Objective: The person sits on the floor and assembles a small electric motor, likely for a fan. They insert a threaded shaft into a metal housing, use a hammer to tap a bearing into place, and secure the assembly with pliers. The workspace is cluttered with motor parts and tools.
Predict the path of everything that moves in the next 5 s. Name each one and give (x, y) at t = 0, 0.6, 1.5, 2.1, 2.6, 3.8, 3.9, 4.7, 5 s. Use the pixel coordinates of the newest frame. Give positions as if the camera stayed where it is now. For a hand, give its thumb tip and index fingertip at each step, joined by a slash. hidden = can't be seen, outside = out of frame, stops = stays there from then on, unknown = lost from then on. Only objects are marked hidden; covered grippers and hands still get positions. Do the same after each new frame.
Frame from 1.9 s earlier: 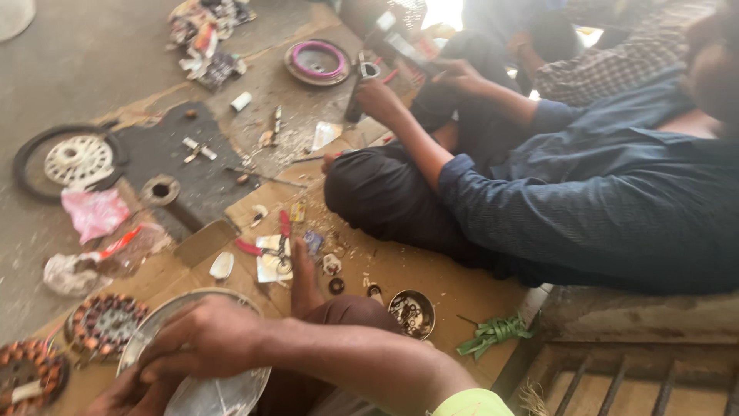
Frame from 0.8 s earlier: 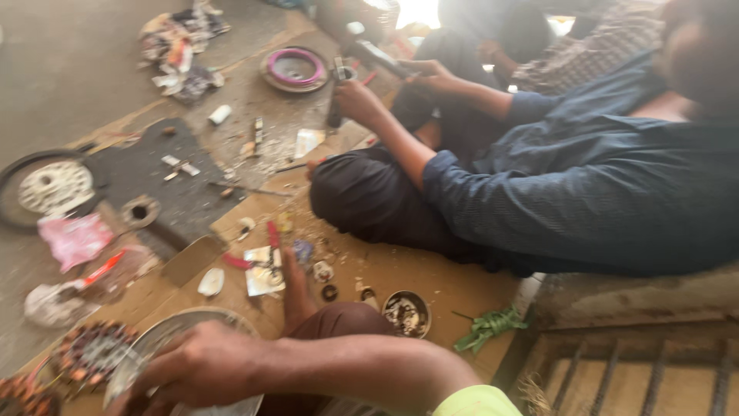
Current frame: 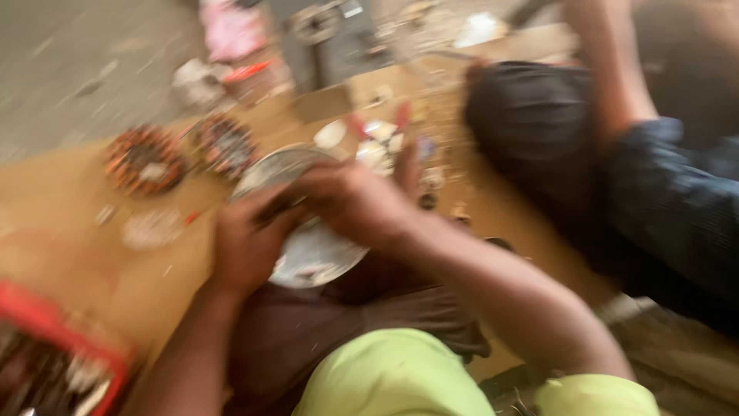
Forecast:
round metal motor housing with shaft: (303, 217) (302, 219) (305, 213) (304, 234) (320, 259) (295, 221) (297, 221) (301, 221) (286, 216)
left hand: (300, 214)/(301, 191) (304, 210)/(306, 183) (293, 178)/(265, 136) (277, 130)/(244, 63) (300, 195)/(288, 169) (298, 212)/(276, 186) (301, 213)/(279, 186) (306, 204)/(294, 180) (303, 213)/(292, 183)
right hand: (307, 205)/(284, 197) (304, 202)/(290, 187) (305, 223)/(298, 191) (300, 212)/(295, 197) (315, 252)/(324, 234) (347, 194)/(338, 183) (334, 193)/(326, 182) (275, 113)/(281, 110) (293, 150)/(297, 163)

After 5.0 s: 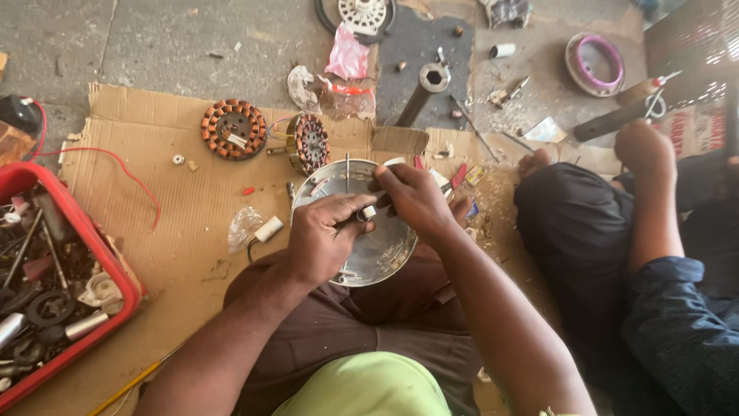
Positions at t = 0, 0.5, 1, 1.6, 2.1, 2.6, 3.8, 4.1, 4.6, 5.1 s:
round metal motor housing with shaft: (356, 222) (357, 222) (356, 223) (356, 223) (357, 221) (357, 222) (354, 226) (348, 227) (346, 226) (340, 228)
left hand: (369, 224)/(373, 197) (366, 213)/(377, 185) (362, 210)/(369, 189) (366, 215)/(370, 194) (361, 208)/(366, 186) (367, 213)/(369, 186) (368, 212)/(364, 189) (361, 210)/(356, 191) (367, 210)/(368, 184) (367, 211)/(361, 190)
right hand: (377, 171)/(371, 182) (371, 197)/(350, 181) (409, 257)/(407, 250) (407, 219)/(408, 219) (334, 246)/(334, 233) (346, 218)/(364, 179) (356, 230)/(372, 221) (347, 227)/(359, 228) (348, 245)/(347, 217) (331, 238)/(346, 211)

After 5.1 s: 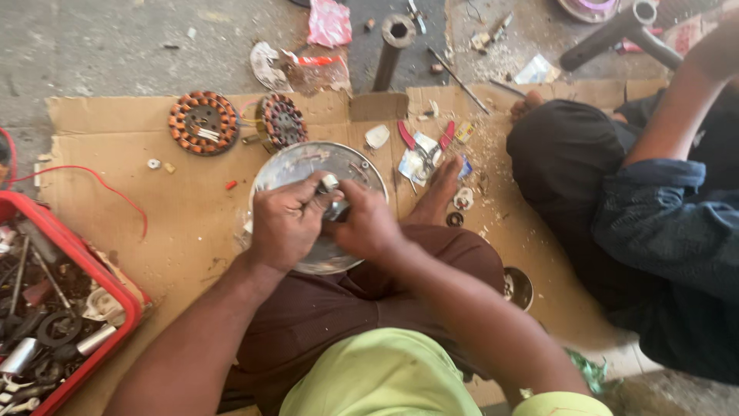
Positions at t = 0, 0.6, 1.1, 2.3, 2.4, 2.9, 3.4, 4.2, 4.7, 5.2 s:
round metal motor housing with shaft: (320, 208) (310, 208) (304, 210) (312, 195) (311, 194) (316, 191) (314, 212) hidden hidden (310, 190)
left hand: (343, 185)/(334, 164) (316, 203)/(304, 165) (302, 237)/(263, 152) (324, 223)/(257, 156) (324, 226)/(252, 162) (303, 182)/(249, 150) (285, 209)/(243, 180) unknown
right hand: (314, 219)/(326, 189) (352, 207)/(354, 192) (585, 150)/(586, 148) outside outside (635, 4)/outside (292, 149)/(300, 184) (474, 77)/(430, 65) (726, 133)/(659, 135) (728, 144)/(659, 141)

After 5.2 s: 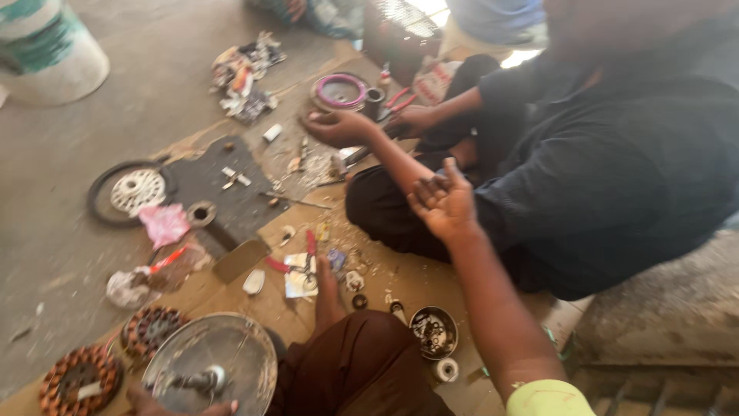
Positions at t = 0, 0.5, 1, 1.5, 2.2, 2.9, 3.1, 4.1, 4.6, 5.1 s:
round metal motor housing with shaft: (211, 372) (225, 376) (233, 369) (227, 350) (224, 347) (235, 351) (246, 355) (248, 365) (245, 378) (249, 369)
large red-handled pliers: (397, 103) hidden hidden hidden (471, 188) (457, 200) (411, 212) (282, 264) (266, 303) (282, 292)
left hand: (234, 385)/(130, 388) (251, 383)/(154, 353) (250, 392)/(155, 373) (232, 366)/(207, 380) (229, 358)/(212, 367) (245, 367)/(207, 373) (263, 368)/(175, 390) (258, 392)/(175, 385) (257, 402)/(172, 380) (261, 399)/(175, 382)
right hand: (451, 149)/(427, 165) (465, 135)/(441, 153) (453, 136)/(430, 156) (454, 117)/(435, 143) (432, 187)/(427, 190) (425, 206)/(442, 188) (406, 184)/(411, 164) (297, 253)/(293, 190) (298, 243)/(292, 221) (299, 248)/(292, 222)

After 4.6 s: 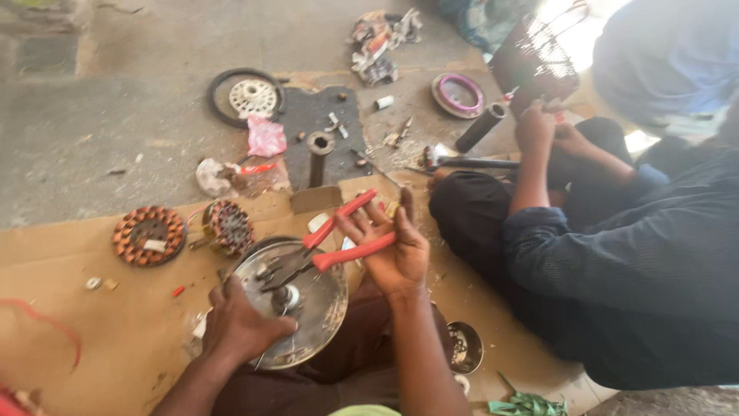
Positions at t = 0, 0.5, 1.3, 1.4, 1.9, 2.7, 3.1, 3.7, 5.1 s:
round metal motor housing with shaft: (289, 303) (299, 297) (296, 298) (296, 299) (297, 300) (328, 370) (338, 382) (337, 286) (429, 380)
large red-handled pliers: (323, 248) (326, 249) (331, 249) (338, 250) (333, 255) (366, 308) (347, 323) (373, 232) (465, 308)
left hand: (293, 328)/(228, 273) (302, 327)/(233, 276) (297, 334)/(231, 273) (295, 335)/(232, 273) (305, 330)/(233, 278) (300, 385)/(345, 297) (305, 380)/(322, 345) (328, 316)/(265, 254) (424, 404)/(361, 367)
right hand: (405, 210)/(409, 189) (409, 215)/(415, 190) (410, 213)/(409, 188) (417, 208)/(395, 183) (403, 229)/(365, 191) (411, 228)/(359, 211) (367, 225)/(301, 228) (457, 210)/(424, 172) (554, 297)/(523, 260)

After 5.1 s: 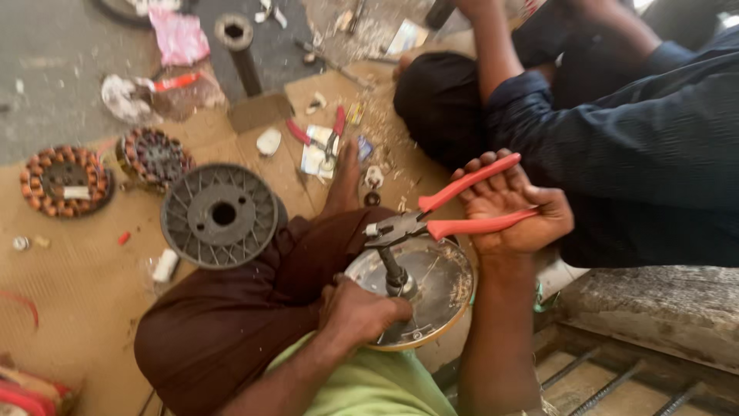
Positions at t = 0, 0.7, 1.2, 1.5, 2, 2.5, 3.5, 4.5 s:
round metal motor housing with shaft: (406, 289) (404, 295) (409, 294) (396, 314) (375, 325) (361, 313) (287, 306) (300, 304)
large red-handled pliers: (439, 215) (414, 221) (399, 222) (418, 212) (431, 251) (420, 247) (357, 260) (400, 269)
left hand: (402, 314)/(337, 285) (396, 320)/(340, 283) (396, 332)/(367, 329) (369, 339)/(349, 331) (344, 334)/(334, 299) (322, 300)/(329, 295) (278, 306)/(273, 303) (293, 303)/(290, 306)
right hand: (537, 192)/(503, 153) (498, 176)/(456, 147) (464, 161)/(415, 145) (505, 159)/(461, 140) (515, 240)/(497, 218) (489, 249)/(467, 229) (381, 300)/(376, 272) (423, 319)/(413, 280)

